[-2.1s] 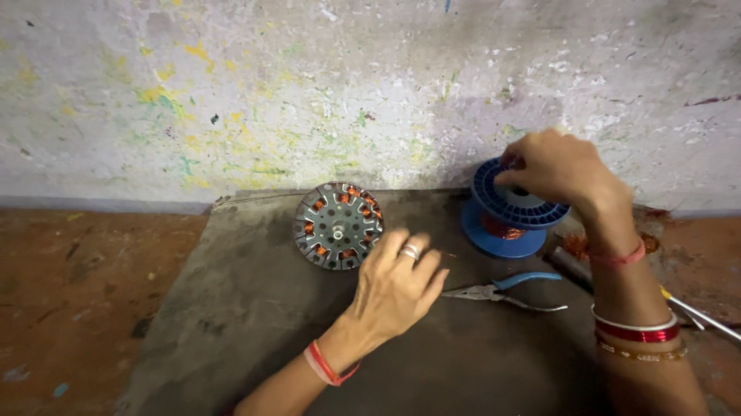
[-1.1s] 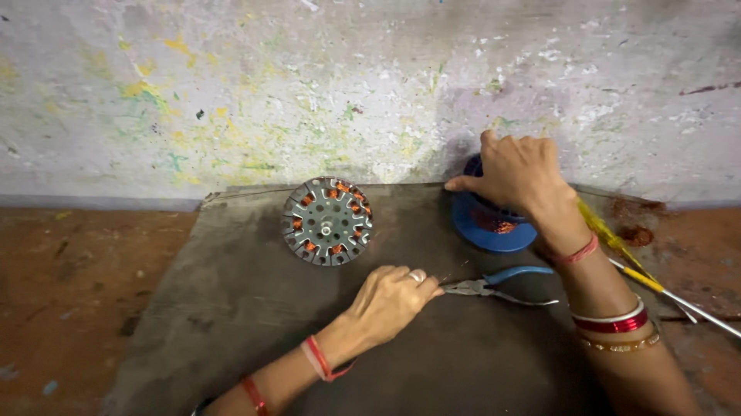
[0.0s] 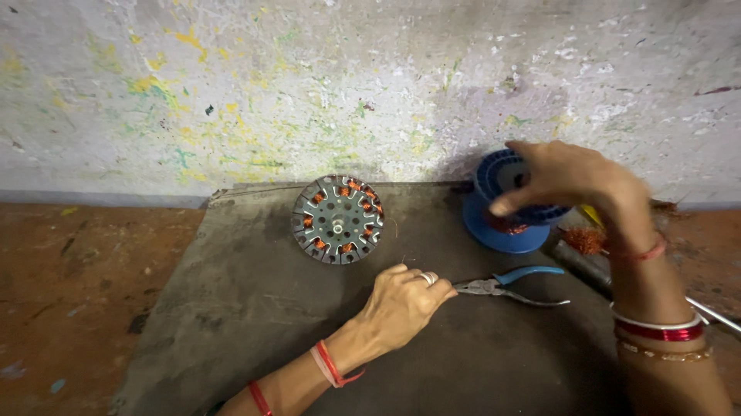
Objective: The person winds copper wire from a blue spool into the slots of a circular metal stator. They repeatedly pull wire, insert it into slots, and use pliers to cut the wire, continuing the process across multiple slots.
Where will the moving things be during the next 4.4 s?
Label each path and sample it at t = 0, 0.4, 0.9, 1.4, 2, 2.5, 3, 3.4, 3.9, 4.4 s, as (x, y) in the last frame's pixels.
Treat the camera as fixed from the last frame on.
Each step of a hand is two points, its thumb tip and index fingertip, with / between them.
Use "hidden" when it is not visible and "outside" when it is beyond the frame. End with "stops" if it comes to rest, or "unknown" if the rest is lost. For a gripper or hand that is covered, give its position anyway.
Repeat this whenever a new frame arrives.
blue spool of copper wire: (515, 201) (503, 198) (503, 198) (520, 200) (504, 201) (496, 200) (495, 200) (483, 201) stops
left hand: (453, 295)/(439, 296) (453, 295)/(437, 296) (452, 294)/(439, 294) (449, 292)/(441, 289) (424, 266)/(432, 255) (412, 266)/(434, 246) (408, 275)/(434, 238) (417, 274)/(433, 238) (359, 205)/(350, 173) (342, 206)/(321, 175)
right hand: (498, 215)/(518, 150) (532, 220)/(505, 159) (487, 215)/(490, 152) (476, 198)/(504, 150) (480, 212)/(486, 152) (457, 212)/(472, 144) (453, 204)/(472, 138) (465, 229)/(462, 154) (419, 202)/(395, 172) (401, 217)/(394, 210)

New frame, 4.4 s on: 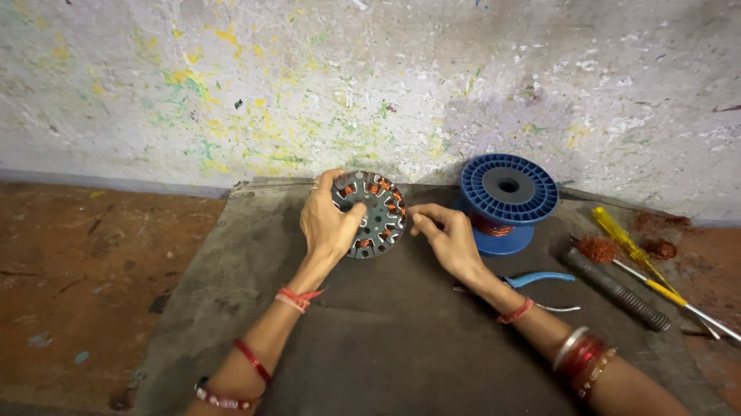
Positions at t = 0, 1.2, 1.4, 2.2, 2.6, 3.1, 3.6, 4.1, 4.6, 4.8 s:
round metal stator with copper coils: (364, 215) (336, 212) (346, 212) (334, 205) (338, 208) (332, 201) (339, 202) stops
left hand: (360, 204)/(341, 172) (329, 177)/(325, 174) (334, 175)/(326, 165) (354, 187)/(342, 159) (366, 198)/(350, 166) (390, 228)/(395, 198) (422, 236)/(410, 243) (414, 231)/(404, 240) stops
right hand: (417, 218)/(409, 211) (415, 221)/(411, 214) (408, 235)/(409, 211) (417, 222)/(412, 221) (446, 203)/(437, 212) (422, 219)/(420, 224) (455, 174)/(501, 164) (456, 186)/(494, 149) (482, 222)/(494, 177) (451, 210)/(479, 171)

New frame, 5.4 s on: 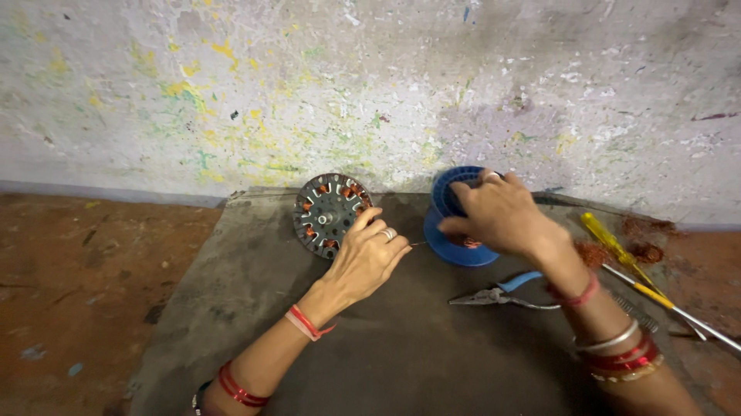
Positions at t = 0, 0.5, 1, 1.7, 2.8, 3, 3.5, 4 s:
blue spool of copper wire: (471, 215) (467, 218) (466, 214) (479, 207) (490, 210) stops
round metal stator with copper coils: (333, 216) (335, 220) (354, 221) (351, 214) (349, 219) stops
left hand: (408, 249)/(404, 244) (392, 251)/(409, 238) (365, 209)/(353, 175) (353, 211)/(322, 184) (347, 217)/(360, 179) (358, 226)/(381, 199) (371, 224)/(375, 193) (378, 222)/(368, 187)
right hand: (442, 230)/(465, 204) (434, 225)/(462, 197) (457, 239)/(458, 180) (506, 199)/(489, 177) (403, 231)/(398, 232) (403, 226)/(398, 225) (419, 226)/(413, 233) (396, 246)/(397, 223)

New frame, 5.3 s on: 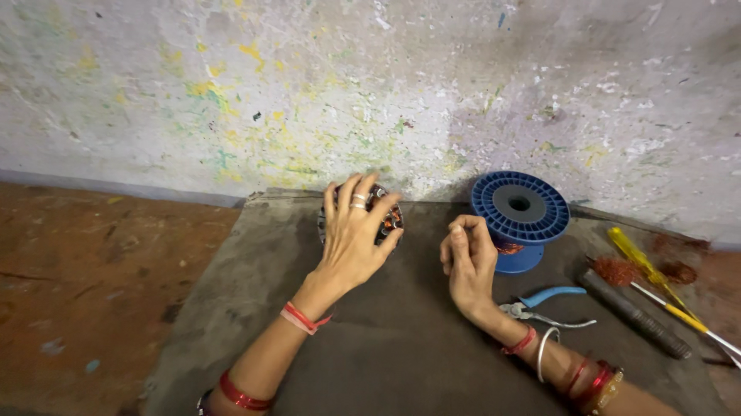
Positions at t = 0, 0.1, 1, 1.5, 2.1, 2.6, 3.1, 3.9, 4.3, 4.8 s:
left hand: (400, 231)/(400, 198) (405, 239)/(411, 216) (447, 264)/(440, 267) (444, 266)/(435, 267) (442, 279)/(435, 274) (417, 273)/(441, 258) (409, 277)/(438, 253) (364, 197)/(349, 191) (356, 193)/(347, 196) (399, 232)/(388, 189)
right hand: (457, 227)/(450, 230) (448, 229)/(443, 229) (467, 210)/(513, 177) (487, 227)/(518, 193) (490, 231)/(503, 187) (482, 226)/(505, 202) (510, 195)/(535, 89) (408, 244)/(413, 221) (413, 241)/(412, 232) (414, 246)/(410, 238)

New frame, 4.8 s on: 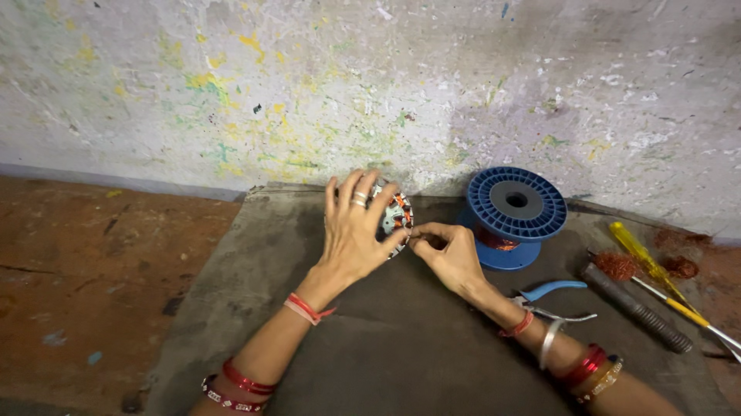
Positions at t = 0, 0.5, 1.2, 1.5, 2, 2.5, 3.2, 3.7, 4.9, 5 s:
blue spool of copper wire: (511, 216) (511, 216) (511, 216) (511, 216) (509, 222) (508, 221) (501, 217) (492, 218) (498, 222) (499, 219)
left hand: (402, 228)/(392, 185) (371, 201)/(355, 171) (371, 204)/(363, 169) (434, 258)/(435, 244) (448, 265)/(433, 275) (454, 289)/(452, 284) (448, 296)/(463, 269) (444, 296)/(454, 270) (376, 223)/(353, 180) (368, 217)/(341, 179)
right hand: (417, 242)/(412, 234) (424, 226)/(426, 235) (451, 226)/(446, 229) (429, 221)/(432, 224) (470, 215)/(503, 179) (476, 230)/(499, 187) (504, 246)/(482, 196) (499, 247)/(477, 197) (501, 250)/(486, 205) (506, 239)/(492, 205)

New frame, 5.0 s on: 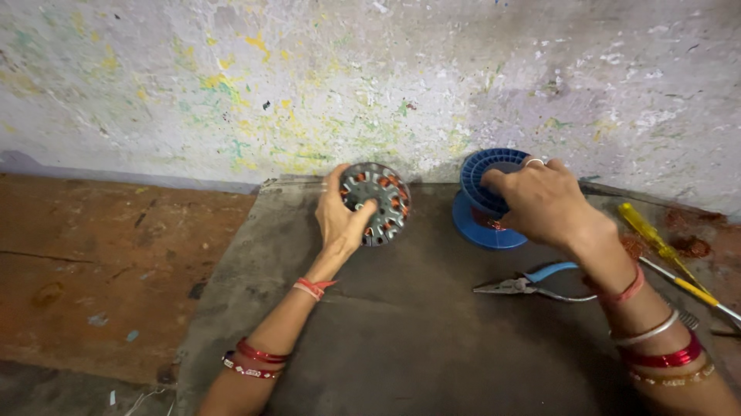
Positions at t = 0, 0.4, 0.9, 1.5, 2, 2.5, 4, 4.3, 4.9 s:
right hand: (506, 217)/(491, 184) (422, 224)/(416, 180) (412, 243)/(414, 198) (412, 245)/(413, 207) (416, 239)/(415, 209) (429, 210)/(423, 212) (417, 225)/(414, 223) (418, 225)/(415, 223) (432, 203)/(426, 210)

